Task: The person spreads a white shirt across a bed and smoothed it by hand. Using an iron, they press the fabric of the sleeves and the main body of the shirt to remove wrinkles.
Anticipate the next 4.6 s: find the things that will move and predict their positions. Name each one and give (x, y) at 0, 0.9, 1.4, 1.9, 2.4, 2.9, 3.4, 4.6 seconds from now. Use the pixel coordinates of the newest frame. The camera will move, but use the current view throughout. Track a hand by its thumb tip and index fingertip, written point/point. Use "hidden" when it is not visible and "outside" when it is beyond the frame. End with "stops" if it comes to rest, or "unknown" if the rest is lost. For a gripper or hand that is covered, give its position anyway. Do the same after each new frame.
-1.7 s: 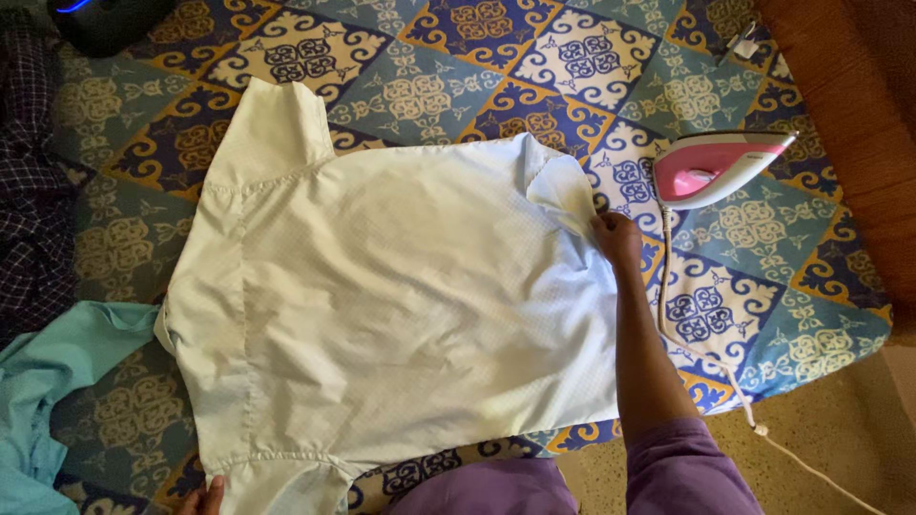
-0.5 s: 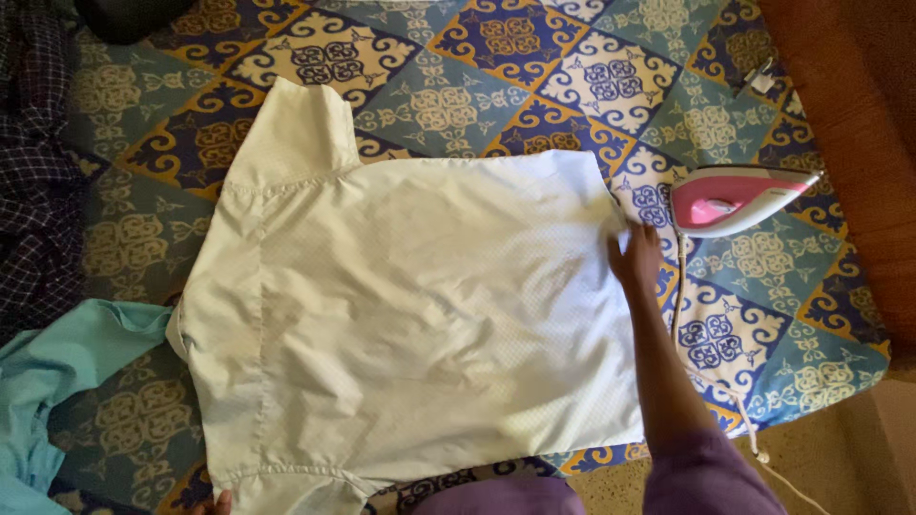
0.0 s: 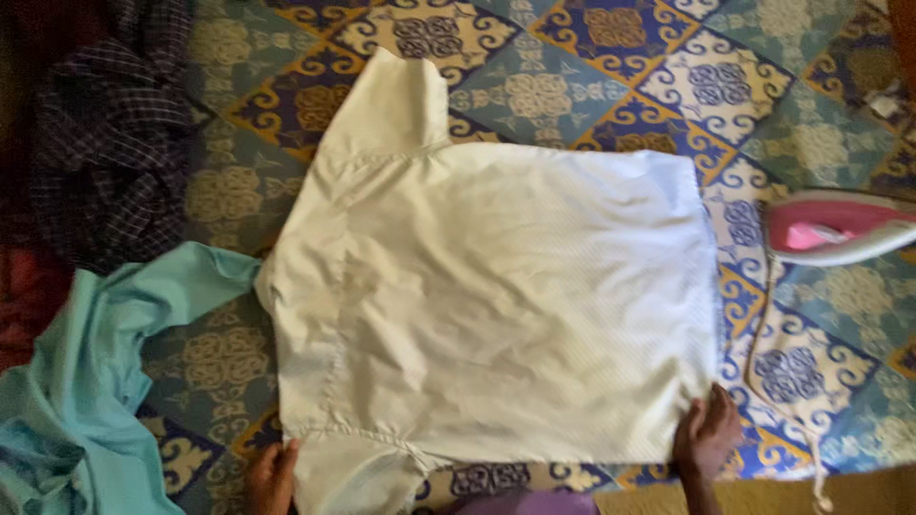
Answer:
white short-sleeved shirt: (494, 303) (502, 310) (492, 302) (481, 298) (463, 296) (483, 299) (483, 317) (499, 343)
left hand: (296, 439)/(290, 464) (300, 448)/(296, 475) (290, 453)/(292, 464) (278, 449)/(283, 453) (282, 484)/(277, 491) outside (256, 325)/(235, 318) (345, 94)/(330, 84)
right hand: (696, 402)/(718, 387) (688, 392)/(704, 384) (694, 394)/(711, 387) (697, 409)/(721, 394) (703, 422)/(721, 392) (696, 423)/(713, 391) (692, 401)/(713, 373) (673, 175)/(678, 166)

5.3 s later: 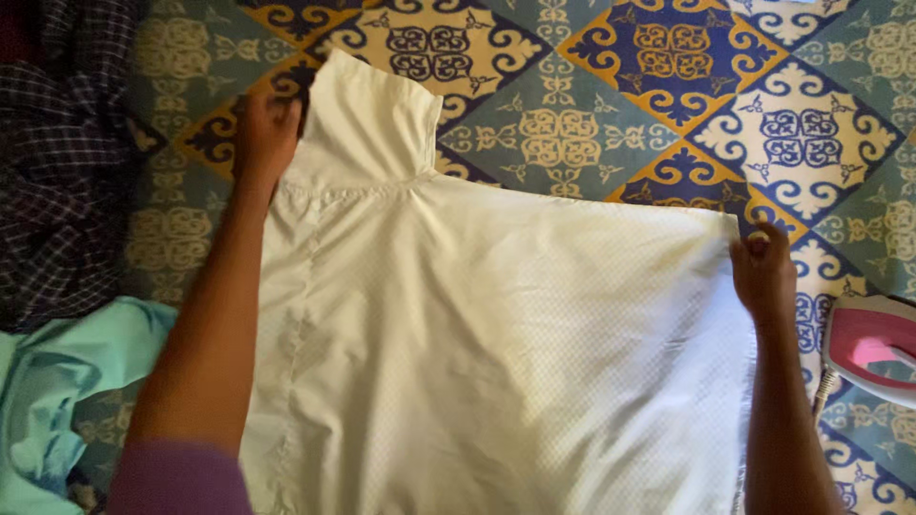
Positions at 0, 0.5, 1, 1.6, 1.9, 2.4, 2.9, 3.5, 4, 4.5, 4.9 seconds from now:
white short-sleeved shirt: (494, 379) (482, 372) (457, 333) (466, 333) (479, 339) (491, 349) (474, 409) (456, 379) (439, 368) (434, 365) (433, 363)
pink and white iron: (876, 348) (876, 348) (876, 348) (876, 348) (876, 348) (876, 348) (876, 348) (914, 315) (430, 251) (339, 265) (347, 255)
left hand: (298, 105)/(278, 95) (205, 458)/(177, 457) (243, 488)/(224, 485) (268, 514)/outside outside outside outside (220, 365)/(195, 374) (225, 375)/(226, 390) (219, 382)/(224, 398) (221, 379)/(226, 399)
right hand: (732, 245)/(758, 231) (725, 438)/(759, 420) (704, 499)/(728, 491) (724, 514)/(756, 496) (742, 508)/(774, 487) (821, 476)/(888, 488) (870, 385)/outside (894, 300)/outside (441, 243)/(456, 213) (319, 248)/(349, 228) (323, 240)/(354, 217)

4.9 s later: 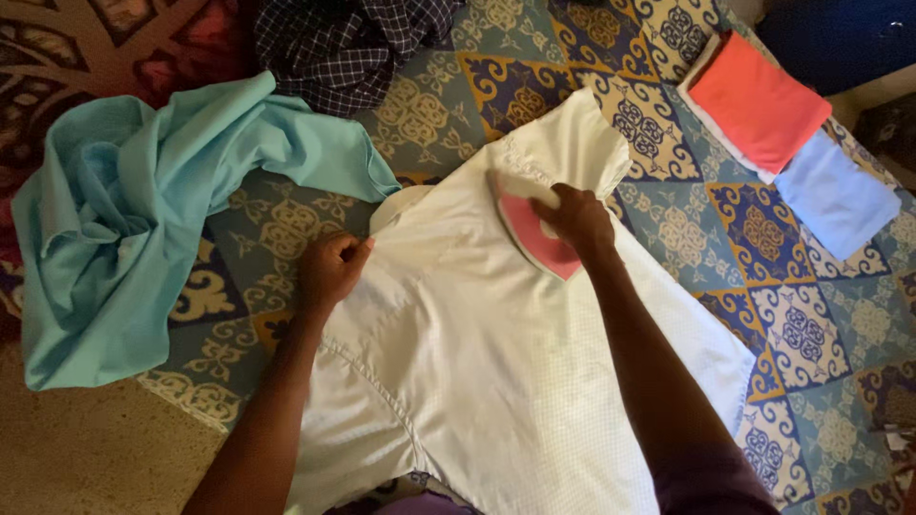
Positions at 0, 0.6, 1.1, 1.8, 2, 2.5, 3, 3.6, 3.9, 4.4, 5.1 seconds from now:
white short-sleeved shirt: (515, 343) (515, 341) (515, 346) (516, 342) (518, 345) (525, 359) (521, 363) (525, 357) (526, 359) (531, 354) (519, 341)
pink and white iron: (537, 225) (535, 243) (568, 206) (588, 199) (578, 286) (637, 294) (635, 339) (752, 424) (754, 421) (552, 347) (716, 431)
left hand: (373, 239)/(353, 256) (372, 238)/(350, 259) (371, 240)/(347, 261) (371, 239)/(350, 257) (373, 236)/(354, 252) (372, 235)/(353, 254) (371, 234)/(352, 249) (363, 235)/(338, 261) (363, 244)/(347, 247) (342, 268)/(328, 268) (332, 263)/(321, 267)
right hand: (533, 203)/(553, 204) (532, 234)/(550, 216) (560, 190)/(587, 195) (583, 197)/(609, 196) (577, 268)/(598, 263) (639, 271)/(657, 280) (642, 318)/(657, 320) (767, 401)/(778, 421) (761, 407)/(770, 418) (547, 335)/(565, 325) (735, 410)/(743, 429)

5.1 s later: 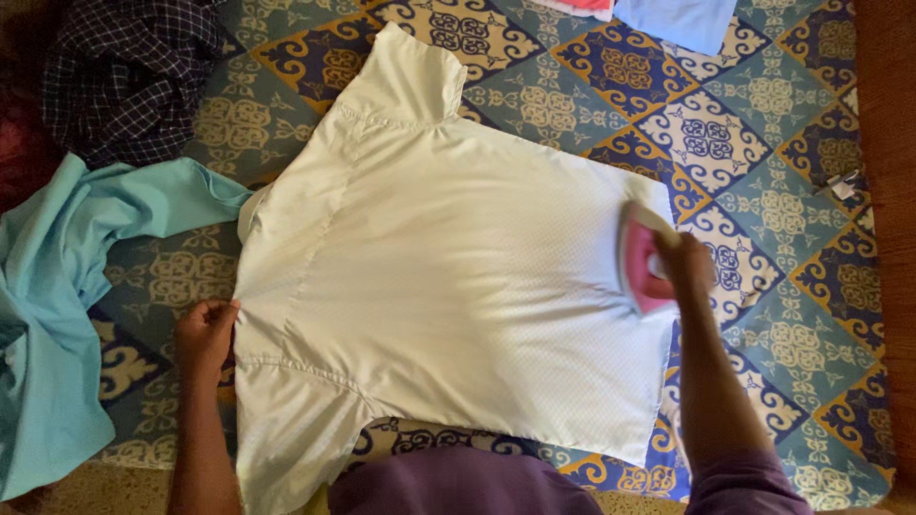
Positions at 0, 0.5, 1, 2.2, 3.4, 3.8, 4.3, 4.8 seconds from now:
pink and white iron: (647, 259) (575, 235) (405, 268) (607, 264) (531, 329) (491, 236) (384, 166) (388, 165)
left hand: (236, 301)/(232, 310) (239, 299)/(233, 305) (232, 304)/(229, 312) (439, 401)/(433, 367) (457, 386)/(442, 342) (454, 381)/(439, 338) (455, 373)/(437, 330) (455, 373)/(435, 331)
right hand: (652, 232)/(673, 245) (571, 221)/(588, 213) (395, 270)/(414, 244) (603, 248)/(622, 242) (525, 328)/(549, 317) (489, 229)/(512, 218) (386, 164)/(383, 136) (379, 153)/(386, 132)

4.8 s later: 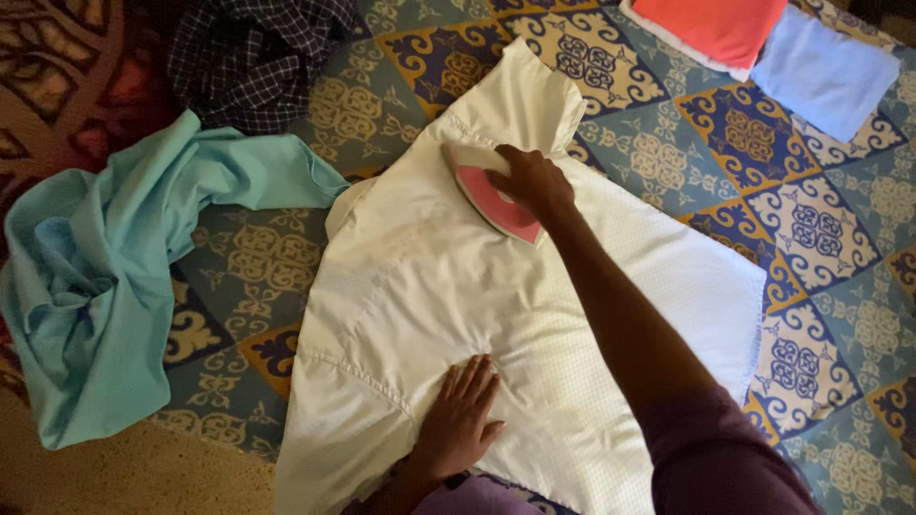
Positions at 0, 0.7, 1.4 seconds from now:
pink and white iron: (491, 190) (513, 235) (594, 237)
left hand: (504, 424)/(493, 373) (486, 305)/(465, 249) (483, 300)/(461, 242)
right hand: (487, 178)/(498, 156) (507, 228)/(519, 201) (594, 218)/(618, 204)

